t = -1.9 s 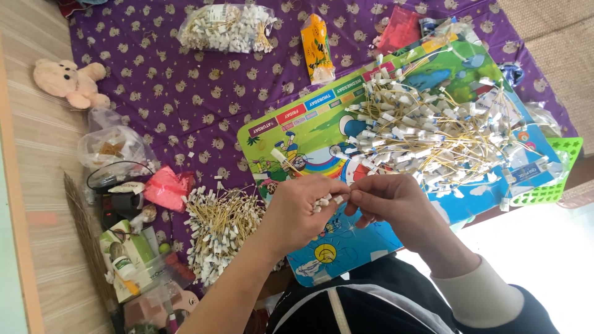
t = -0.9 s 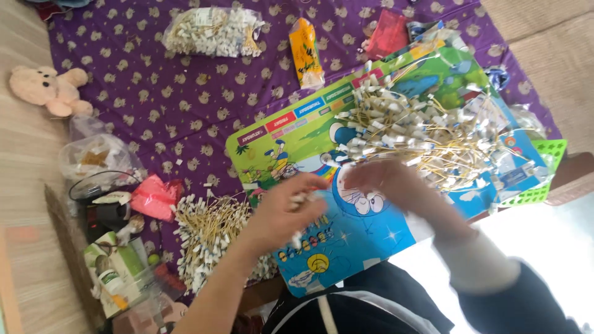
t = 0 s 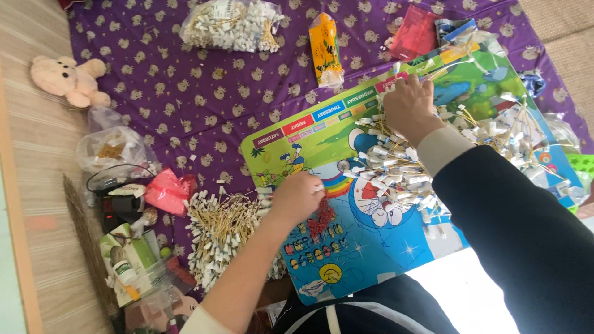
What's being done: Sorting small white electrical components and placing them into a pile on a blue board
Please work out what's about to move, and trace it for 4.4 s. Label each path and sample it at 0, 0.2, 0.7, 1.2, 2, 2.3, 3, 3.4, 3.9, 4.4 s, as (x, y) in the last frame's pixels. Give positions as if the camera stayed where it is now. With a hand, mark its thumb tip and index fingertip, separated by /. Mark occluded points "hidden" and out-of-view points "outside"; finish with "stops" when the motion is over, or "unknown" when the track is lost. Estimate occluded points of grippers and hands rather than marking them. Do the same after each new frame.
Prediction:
bundle of yellow wires with white connectors: (277, 198) (295, 197) (319, 180) (311, 227) (327, 248) (324, 249) (335, 252) (325, 254) (327, 234) (324, 233)
yellow wire with white connectors: hidden (392, 81) (394, 195) (366, 276) (362, 235) (363, 239) (364, 234) (367, 239) (361, 233) (336, 249)
left hand: (322, 193)/(317, 197) (343, 197)/(340, 192) (342, 187)/(341, 182) (342, 220)/(345, 215) (360, 241)/(367, 234) (359, 243)/(364, 236) (361, 240)/(368, 233) (364, 251)/(371, 244) (355, 245)/(364, 237) (358, 232)/(362, 236)
right hand: (397, 108)/(398, 110) (401, 100)/(390, 95) (391, 184)/(384, 182) (362, 216)/(354, 223) (361, 232)/(352, 231) (368, 233)/(356, 228) (367, 229)/(360, 236) (368, 235)/(358, 242) (365, 231)/(357, 240) (367, 232)/(360, 228)

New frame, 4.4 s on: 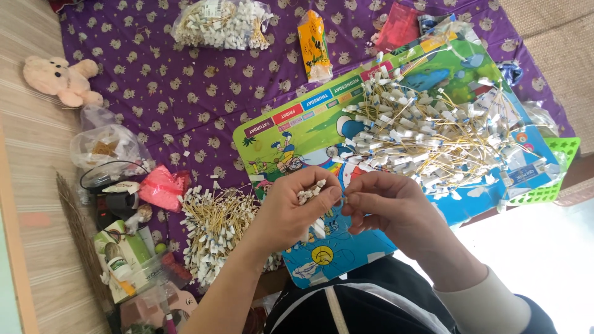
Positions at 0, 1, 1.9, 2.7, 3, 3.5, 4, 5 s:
bundle of yellow wires with white connectors: (309, 195) (313, 204) (318, 205) (322, 212) (330, 217) (312, 209) (310, 196) (298, 171)
left hand: (340, 191)/(344, 196) (341, 197)/(348, 192) (346, 197)/(351, 192) (343, 200)/(349, 190) (337, 208)/(350, 195) (341, 207)/(353, 199) (330, 201)/(345, 177) (344, 168)/(342, 173)
right hand: (351, 198)/(345, 197) (349, 207)/(344, 212) (354, 200)/(345, 203) (354, 197)/(346, 203) (354, 199)/(347, 207) (355, 201)/(348, 209) (355, 190)/(347, 192) (461, 145)/(452, 136)

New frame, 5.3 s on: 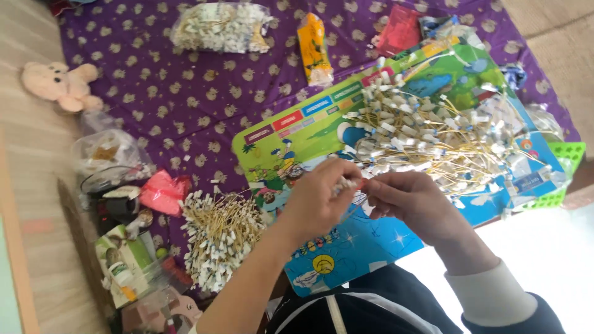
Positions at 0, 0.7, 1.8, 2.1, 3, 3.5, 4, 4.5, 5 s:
bundle of yellow wires with white connectors: (340, 187) (312, 234) (317, 227) (316, 221) (320, 194) (329, 142) (311, 166) (268, 192) (293, 179)
yellow wire with white connectors: (364, 188) (348, 223) (342, 227) (337, 222) hidden hidden hidden hidden hidden
yellow wire with white connectors: hidden hidden hidden hidden hidden hidden (416, 170) (378, 222) (385, 206)
left hand: (355, 187)/(361, 178) (340, 224)/(345, 217) (339, 237)/(350, 221) (337, 228)/(353, 213) (345, 203)/(347, 187) (350, 140)/(348, 137) (332, 164)/(324, 152) (309, 185)/(309, 195) (337, 174)/(337, 170)
right hand: (369, 185)/(361, 188) (355, 216)/(341, 214) (346, 231)/(344, 239) (349, 227)/(342, 230) (430, 155)/(424, 159) (461, 143)/(467, 116) (433, 171)/(423, 153) (411, 207)/(402, 204) (391, 208)/(385, 203)

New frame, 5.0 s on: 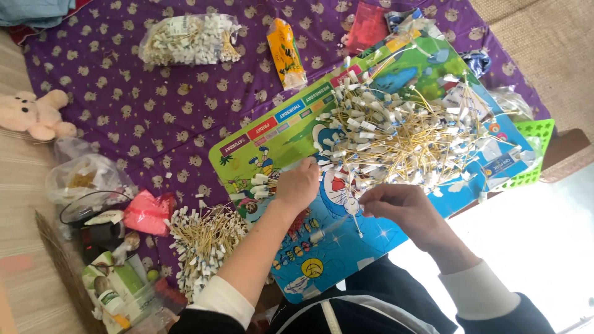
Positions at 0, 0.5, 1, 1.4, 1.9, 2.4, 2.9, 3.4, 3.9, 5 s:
bundle of yellow wires with white connectors: (271, 186) (287, 218) (285, 235) (293, 249) (290, 230) (286, 182) (290, 184) (282, 169) (290, 204) (298, 243)
yellow wire with white connectors: (359, 204) (314, 204) (318, 218) (316, 225) (309, 227) hidden hidden hidden hidden hidden
yellow wire with white connectors: hidden hidden hidden hidden hidden hidden (382, 146) (361, 152) (320, 193) (323, 214)
left hand: (314, 177)/(314, 173) (306, 205)/(312, 199) (309, 223)/(315, 217) (313, 230)/(319, 223) (312, 239)/(320, 220) (306, 176)/(304, 178) (334, 182)/(333, 181) (302, 172)/(302, 174) (311, 202)/(321, 200) (304, 224)/(322, 209)
right hand: (365, 206)/(359, 201) (313, 204)/(308, 205) (326, 217)/(319, 215) (322, 221)/(315, 227) (316, 232)/(317, 244) (377, 147)/(376, 140) (381, 147)/(379, 143) (369, 151)/(369, 148) (334, 197)/(322, 189) (327, 213)/(318, 216)

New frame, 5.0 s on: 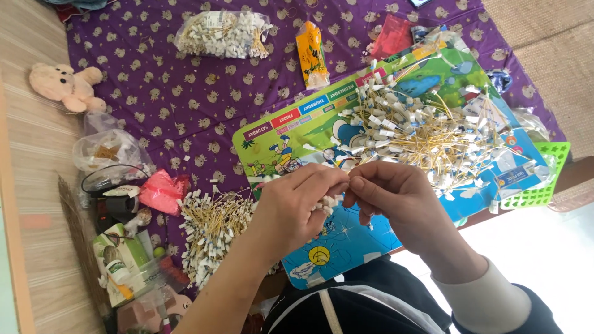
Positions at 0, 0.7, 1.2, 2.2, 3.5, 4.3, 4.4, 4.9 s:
bundle of yellow wires with white connectors: (325, 202) (309, 186) (244, 207) (302, 164) (318, 195) (316, 198) (313, 202) (306, 184)
yellow wire with white connectors: (349, 182) (332, 184) hidden hidden hidden hidden hidden hidden
yellow wire with white connectors: (368, 216) (368, 216) (377, 213) (353, 176) (339, 182) (344, 178) (341, 180) (328, 186)
left hand: (332, 187)/(351, 173) (331, 192)/(337, 174) (195, 163)/(218, 165) (319, 169)/(317, 169) (330, 184)/(340, 174) (332, 182)/(345, 172) (331, 186)/(342, 177) (327, 193)/(331, 187)
right hand: (352, 183)/(343, 187) (342, 186)/(335, 190) (377, 226)/(382, 222) (356, 176)/(350, 176) (342, 183)/(335, 185) (344, 183)/(336, 185) (345, 184)/(337, 189) (337, 190)/(330, 196)

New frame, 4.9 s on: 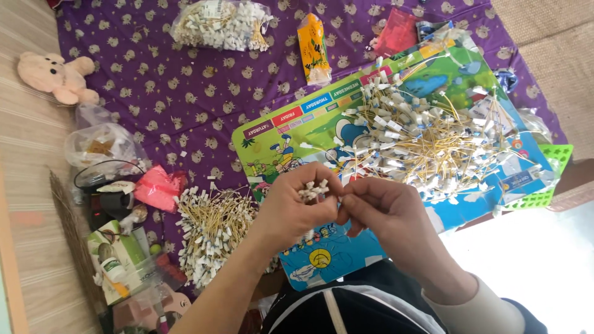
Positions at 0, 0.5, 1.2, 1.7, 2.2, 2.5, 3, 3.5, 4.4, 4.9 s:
bundle of yellow wires with white connectors: (313, 192) (250, 196) (274, 181) (305, 162) (305, 186) (308, 193) (319, 206) (318, 194) (257, 188) (270, 179)
yellow wire with white connectors: hidden (360, 147) (374, 158) (339, 161) (339, 177) (346, 184) (348, 189) hidden hidden hidden
yellow wire with white connectors: hidden hidden hidden hidden hidden hidden hidden hidden (470, 139) (446, 129)
left hand: (334, 201)/(338, 196) (216, 149)/(240, 146) (316, 177)/(314, 175) (315, 166)/(310, 171) (338, 177)/(340, 171) (340, 185)/(343, 180) (347, 193)/(352, 188) (338, 209)/(346, 193) (220, 136)/(230, 140) (306, 172)/(310, 176)
right hand: (344, 197)/(336, 203) (362, 148)/(356, 144) (383, 156)/(384, 154) (349, 176)/(346, 174) (339, 179)/(332, 180) (350, 188)/(348, 166) (351, 192)/(342, 196) (362, 192)/(351, 195) (476, 140)/(469, 141) (467, 118)/(467, 104)

